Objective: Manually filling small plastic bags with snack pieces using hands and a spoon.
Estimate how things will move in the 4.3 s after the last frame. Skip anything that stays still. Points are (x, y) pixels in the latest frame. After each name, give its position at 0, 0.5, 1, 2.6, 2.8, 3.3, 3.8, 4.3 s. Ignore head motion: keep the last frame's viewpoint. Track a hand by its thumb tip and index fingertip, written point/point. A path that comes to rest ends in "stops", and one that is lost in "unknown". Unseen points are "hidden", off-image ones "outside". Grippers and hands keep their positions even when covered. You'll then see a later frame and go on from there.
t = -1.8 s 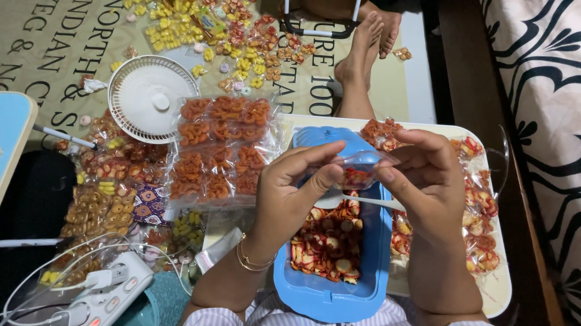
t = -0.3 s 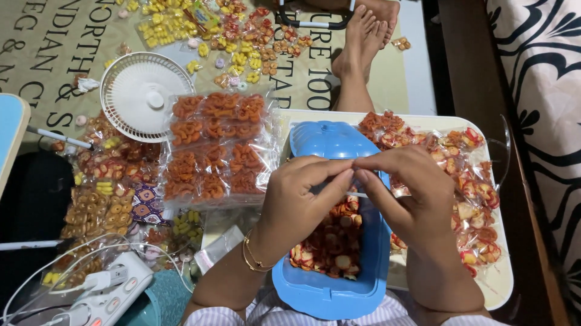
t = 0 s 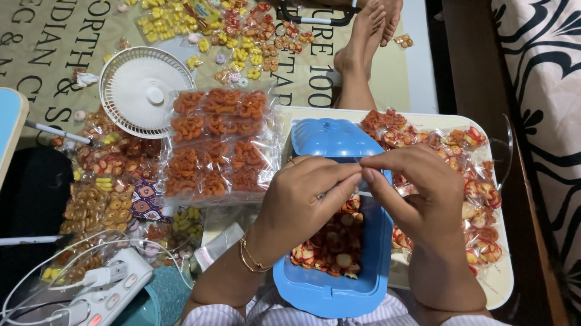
small clear plastic bag of red and yellow snacks: (358, 178) (359, 184) (361, 189) (338, 165) (346, 165) (349, 173) (364, 180) (356, 173)
left hand: (353, 181)/(355, 170) (349, 185)/(352, 177) (352, 188)/(355, 180) (322, 166)/(315, 150) (329, 166)/(324, 149) (329, 167)/(332, 153) (343, 178)/(347, 143) (330, 168)/(337, 153)
right hand: (366, 177)/(366, 162) (363, 182)/(362, 169) (373, 178)/(377, 173) (556, 262)/(571, 222) (459, 124)/(484, 88) (395, 176)/(402, 135) (388, 175)/(391, 159) (392, 170)/(401, 160)

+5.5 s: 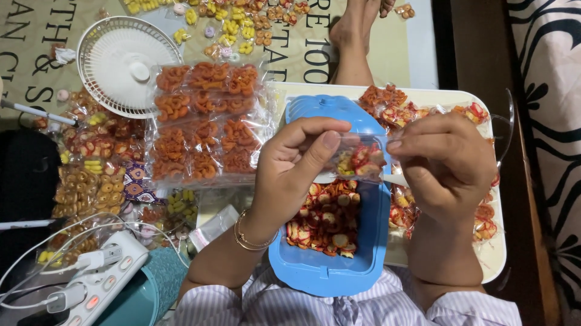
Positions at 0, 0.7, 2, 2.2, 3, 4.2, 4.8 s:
small clear plastic bag of red and yellow snacks: (360, 158) (367, 155) (355, 146) (359, 147) (367, 159) (369, 155) (518, 137)
left hand: (334, 143)/(343, 128) (351, 177)/(351, 114) (338, 162)/(347, 129) (344, 162)/(358, 124) (359, 181)/(363, 156) (359, 173)/(360, 129) (235, 206)/(230, 194)
right hand: (405, 163)/(397, 150) (388, 164)/(397, 143) (373, 175)/(376, 168) (394, 164)/(408, 124) (382, 179)/(385, 144) (385, 166)/(388, 139) (550, 139)/(560, 118)

